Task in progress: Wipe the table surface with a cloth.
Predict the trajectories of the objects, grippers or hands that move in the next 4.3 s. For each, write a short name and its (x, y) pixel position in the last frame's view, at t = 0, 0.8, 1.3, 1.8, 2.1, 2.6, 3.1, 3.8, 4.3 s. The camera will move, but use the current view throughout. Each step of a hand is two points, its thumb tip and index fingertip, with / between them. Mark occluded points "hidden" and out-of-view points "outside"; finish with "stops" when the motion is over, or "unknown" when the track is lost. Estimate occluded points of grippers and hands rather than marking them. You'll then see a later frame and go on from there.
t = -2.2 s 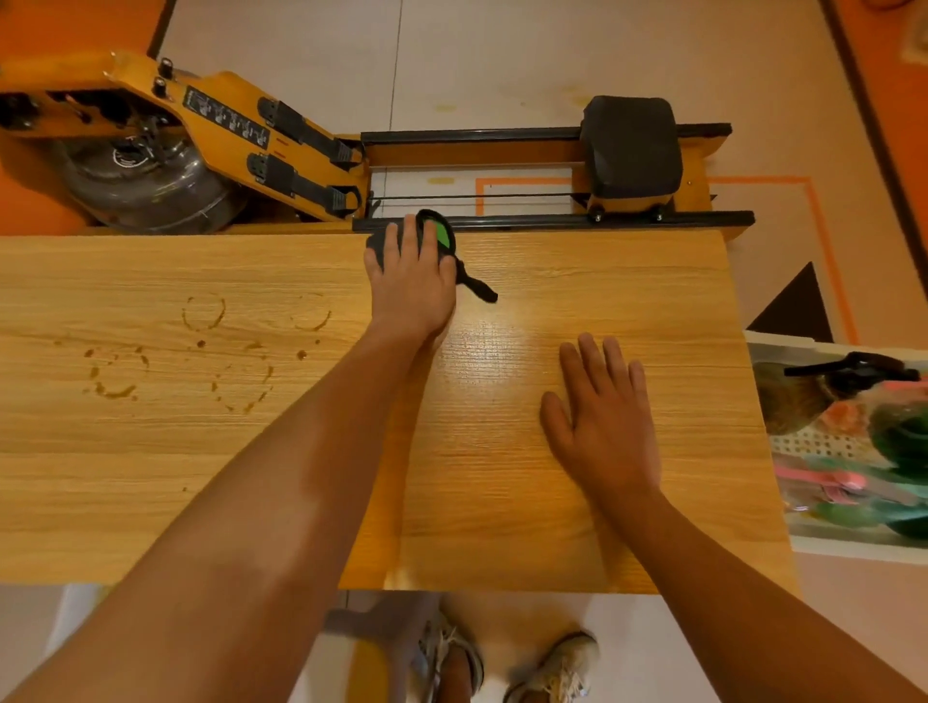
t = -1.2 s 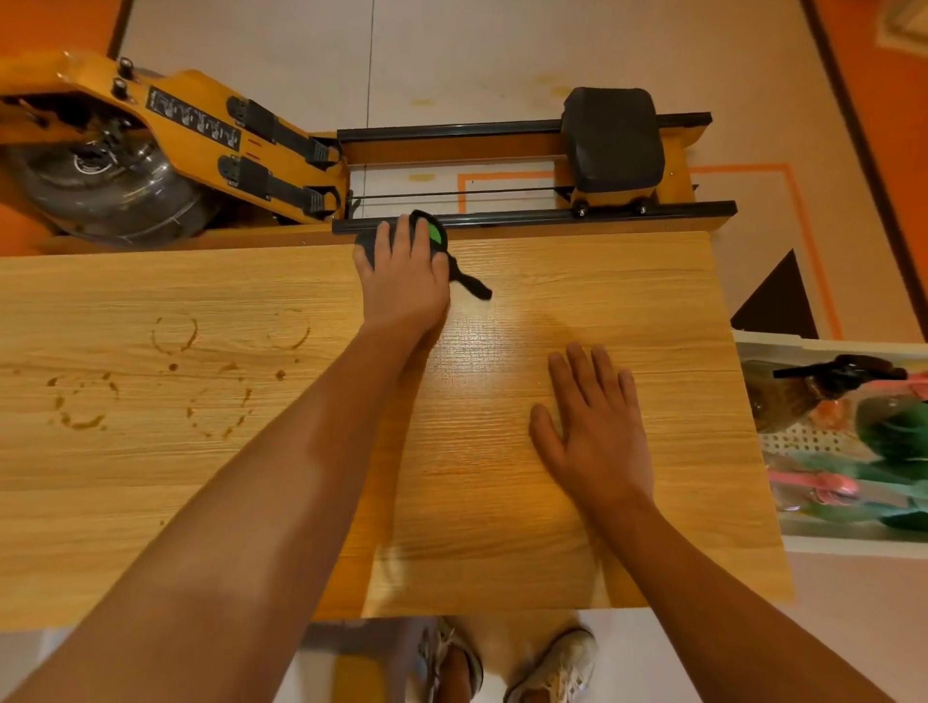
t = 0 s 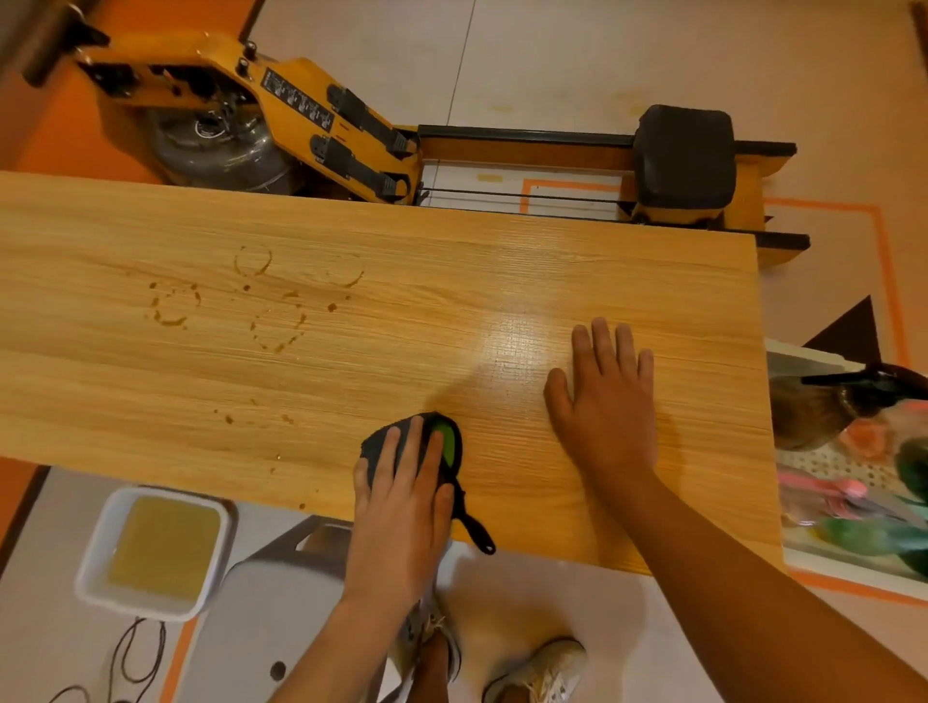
green and dark gray cloth: (415, 458) (400, 398) (409, 217) (375, 355) (380, 226) (355, 407) (373, 237) (367, 314) (331, 425)
left hand: (441, 482)/(431, 438) (425, 425)/(419, 379) (432, 235)/(428, 203) (397, 384)/(397, 346) (402, 246)/(399, 219) (384, 436)/(380, 396) (398, 259)/(393, 230) (389, 340)/(389, 304) (353, 457)/(356, 416)
right hand: (561, 369)/(585, 328) (473, 340)/(483, 301) stops

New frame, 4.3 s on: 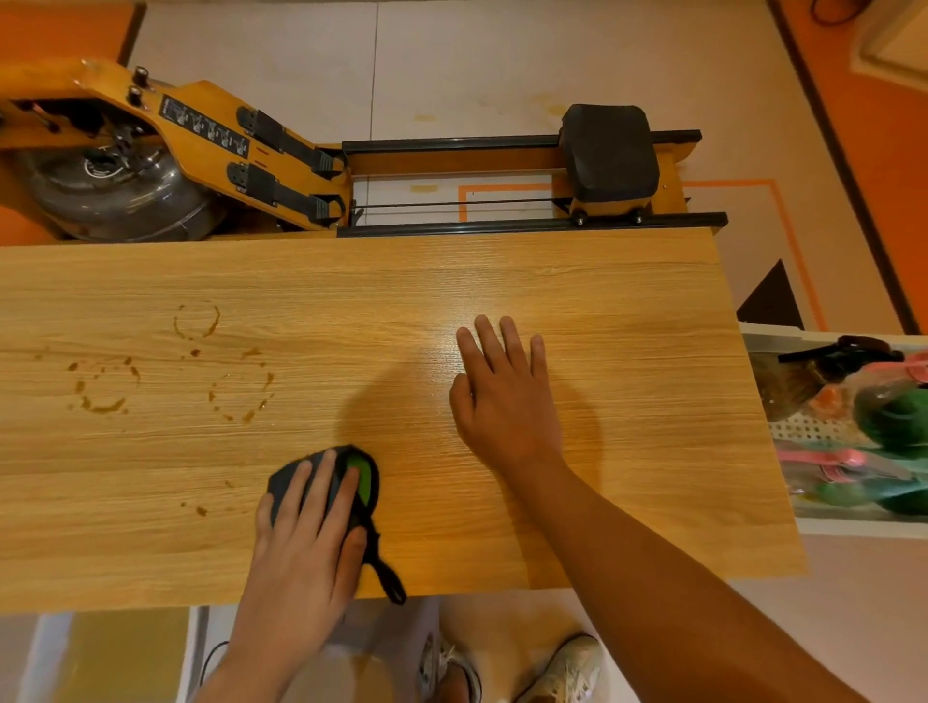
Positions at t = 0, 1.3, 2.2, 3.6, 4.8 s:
green and dark gray cloth: (325, 491) (307, 311) (335, 484) (287, 496) (259, 437)
left hand: (358, 523)/(350, 475) (338, 331)/(327, 301) (369, 499)/(353, 465) (310, 520)/(314, 475) (298, 423)/(291, 379)
right hand: (464, 373)/(466, 328) (464, 372)/(467, 328) (466, 373)/(469, 328) (405, 370)/(407, 329) (402, 368)/(406, 327)

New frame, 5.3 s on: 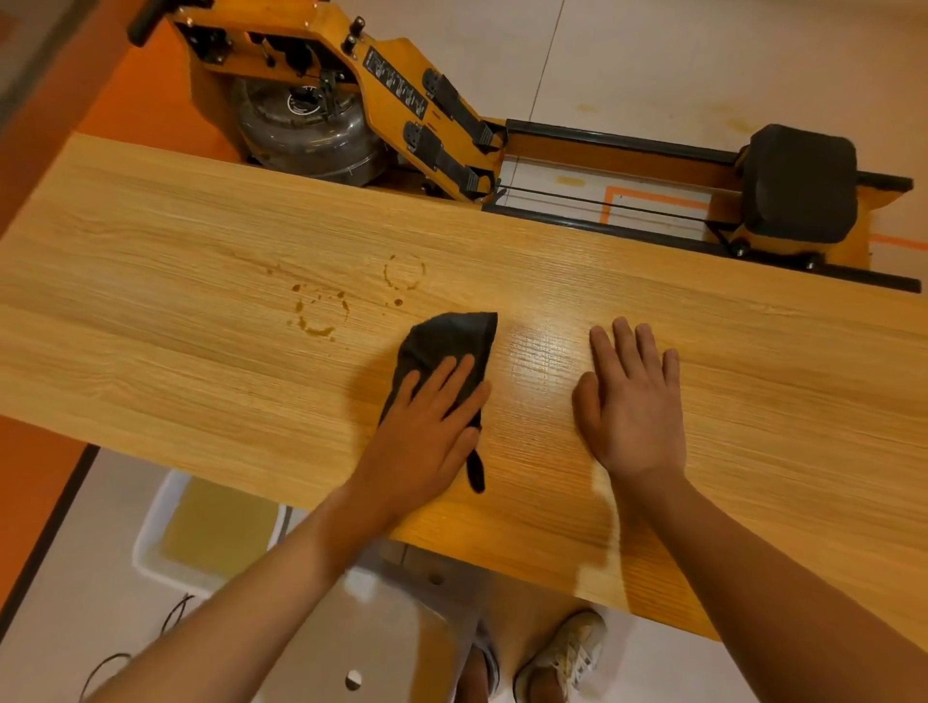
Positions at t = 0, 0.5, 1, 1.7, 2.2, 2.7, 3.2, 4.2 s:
green and dark gray cloth: (441, 371) (463, 354) (468, 277) (426, 297) (416, 373) (443, 246) (352, 470) (408, 273)
left hand: (472, 426)/(481, 381) (496, 373)/(485, 323) (490, 299)/(494, 256) (455, 313)/(449, 274) (450, 397)/(441, 350) (473, 261)/(469, 224) (382, 501)/(384, 447) (435, 292)/(433, 249)

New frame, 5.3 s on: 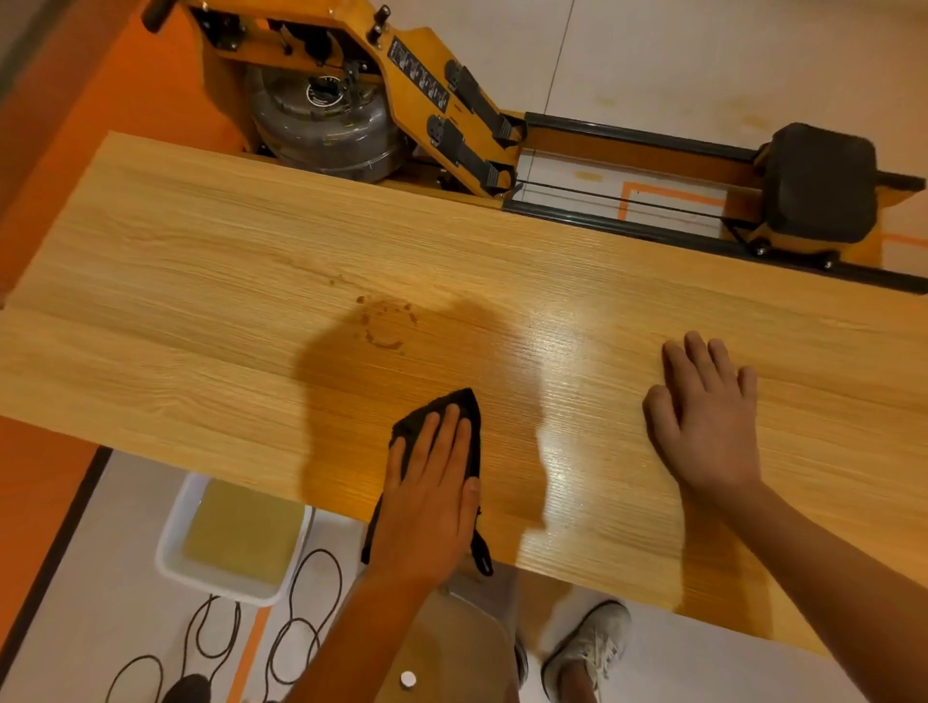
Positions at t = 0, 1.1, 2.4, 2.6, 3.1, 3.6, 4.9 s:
green and dark gray cloth: (432, 457) (437, 287) (368, 443) (386, 326) (393, 353) (368, 286) (353, 341)
left hand: (468, 476)/(457, 421) (472, 303)/(465, 260) (401, 464)/(401, 418) (417, 342)/(416, 300) (424, 381)/(422, 335) (389, 313)/(395, 272) (347, 344)/(356, 313)
right hand: (665, 382)/(674, 344) (527, 375)/(535, 332) (529, 376)/(537, 332) (528, 376)/(538, 332) (530, 378)/(538, 333) (529, 376)/(537, 332) (514, 364)/(519, 327)

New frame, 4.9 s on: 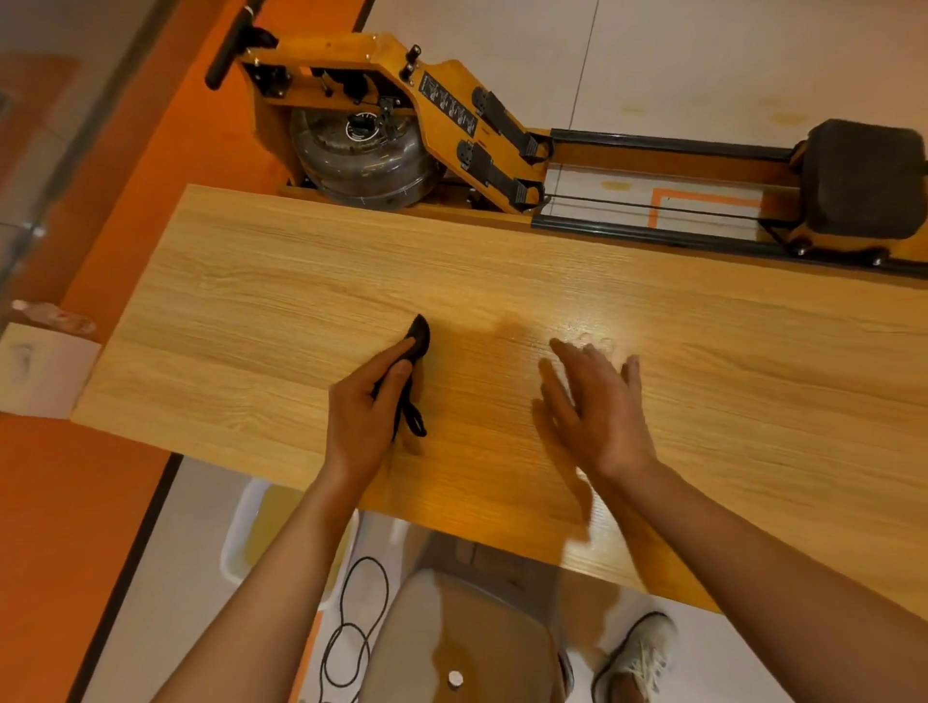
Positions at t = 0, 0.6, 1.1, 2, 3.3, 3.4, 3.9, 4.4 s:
green and dark gray cloth: (405, 362) (538, 407) hidden hidden hidden hidden hidden hidden
left hand: (400, 365)/(407, 337) (541, 298)/(557, 250) unknown
right hand: (551, 378)/(554, 343) (590, 346)/(579, 323) unknown

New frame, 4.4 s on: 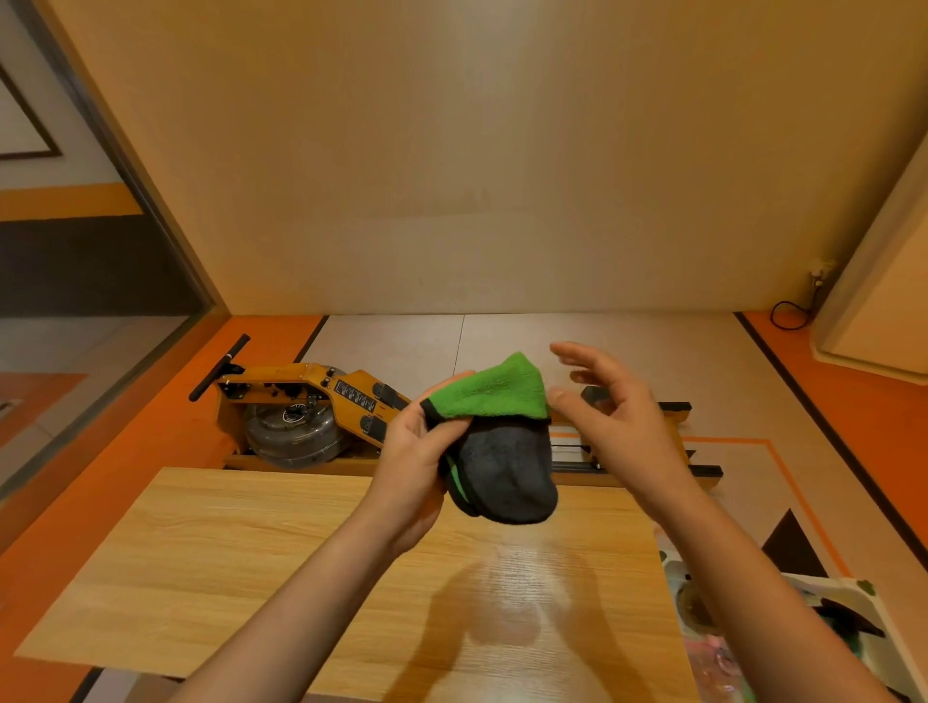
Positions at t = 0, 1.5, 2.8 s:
green and dark gray cloth: (496, 438) (544, 541) (556, 661)
left hand: (473, 417)/(476, 381) (521, 537)/(523, 494) (533, 654)/(525, 620)
right hand: (549, 385)/(549, 342) (559, 536)/(552, 508) (569, 662)/(578, 631)

